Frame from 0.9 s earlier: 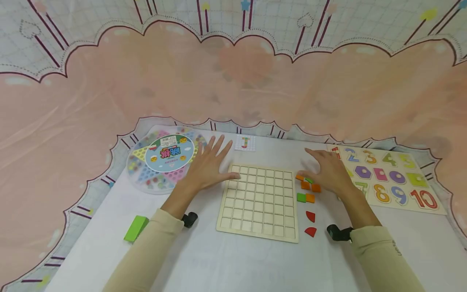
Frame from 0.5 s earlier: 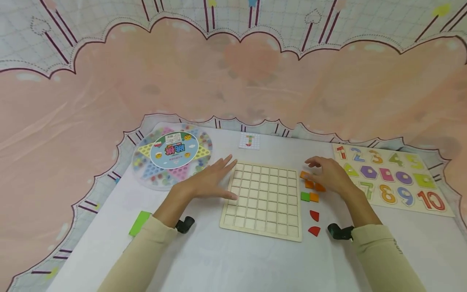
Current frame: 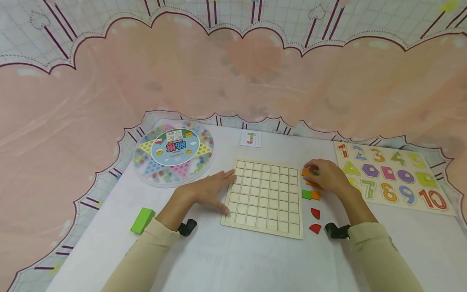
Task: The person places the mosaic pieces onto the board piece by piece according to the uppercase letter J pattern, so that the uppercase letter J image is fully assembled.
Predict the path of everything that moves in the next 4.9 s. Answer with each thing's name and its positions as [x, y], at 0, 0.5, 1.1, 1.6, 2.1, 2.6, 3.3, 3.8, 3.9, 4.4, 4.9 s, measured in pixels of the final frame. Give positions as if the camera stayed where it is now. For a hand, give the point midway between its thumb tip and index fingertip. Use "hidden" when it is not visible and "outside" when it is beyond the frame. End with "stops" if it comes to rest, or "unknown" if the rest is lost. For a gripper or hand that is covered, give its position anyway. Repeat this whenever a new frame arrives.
orange square tile: [306, 172] [305, 173] [300, 169] [279, 168] [264, 174] [257, 175] stops
right hand: [299, 173] [298, 173] [293, 169] [273, 171] [258, 176] [251, 177] [250, 177] [250, 177] [250, 176] [261, 172] [297, 165]

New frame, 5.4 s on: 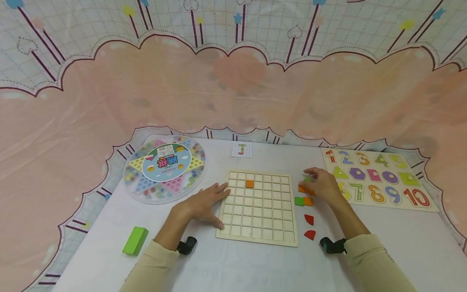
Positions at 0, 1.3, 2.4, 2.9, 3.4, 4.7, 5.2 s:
green square tile: [309, 178] [307, 181] [292, 175] [266, 182] [258, 185] stops
right hand: [296, 177] [295, 183] [284, 174] [262, 182] [252, 186] [280, 173] [297, 183]

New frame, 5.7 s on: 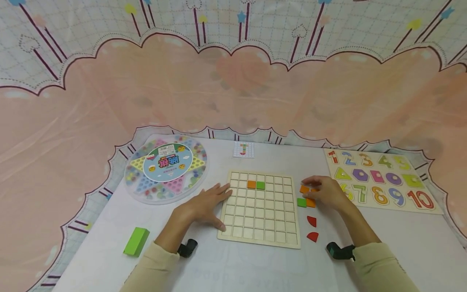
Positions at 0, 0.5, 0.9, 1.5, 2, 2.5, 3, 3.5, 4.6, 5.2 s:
orange square tile: [304, 190] [304, 190] [306, 186] [296, 182] [276, 187] [270, 186] stops
right hand: [297, 189] [297, 190] [299, 185] [291, 182] [271, 185] [266, 186] [264, 187] [263, 188] [269, 182] [298, 179]

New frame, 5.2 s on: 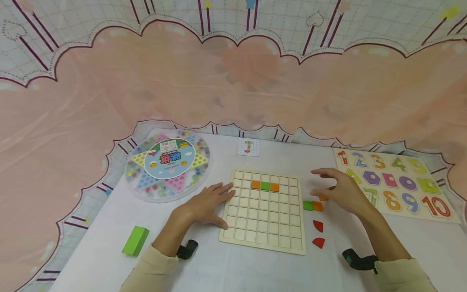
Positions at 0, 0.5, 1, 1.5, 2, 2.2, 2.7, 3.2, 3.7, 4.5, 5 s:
orange square tile: [323, 197] [323, 197] [323, 197] [323, 195] [322, 200] [322, 199] [321, 197] [300, 190] [273, 190] [264, 195] [264, 195]
right hand: [305, 181] [313, 189] [312, 194] [312, 197] [312, 201] [312, 201] [310, 197] [292, 189] [267, 190] [258, 198] [258, 198]

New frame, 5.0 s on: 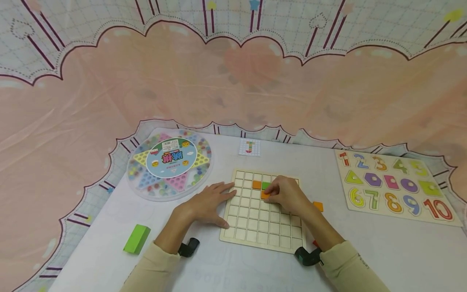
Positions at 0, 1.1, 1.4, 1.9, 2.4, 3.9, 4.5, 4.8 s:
green square tile: [309, 206] [309, 206] [309, 206] [309, 206] [309, 206] [309, 207] [311, 201] [310, 195]
right hand: [260, 198] [265, 200] [282, 198] [306, 200] [312, 198] [308, 208] [306, 204] [305, 195]

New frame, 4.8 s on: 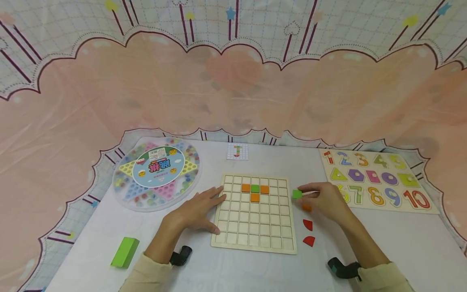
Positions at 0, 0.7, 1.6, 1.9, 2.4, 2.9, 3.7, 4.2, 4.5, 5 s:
green square tile: [297, 194] [261, 204] [254, 207] stops
right hand: [292, 195] [256, 206] [248, 209] [248, 210] [249, 210] [249, 210] [281, 200] [297, 201] [297, 204] [297, 207]

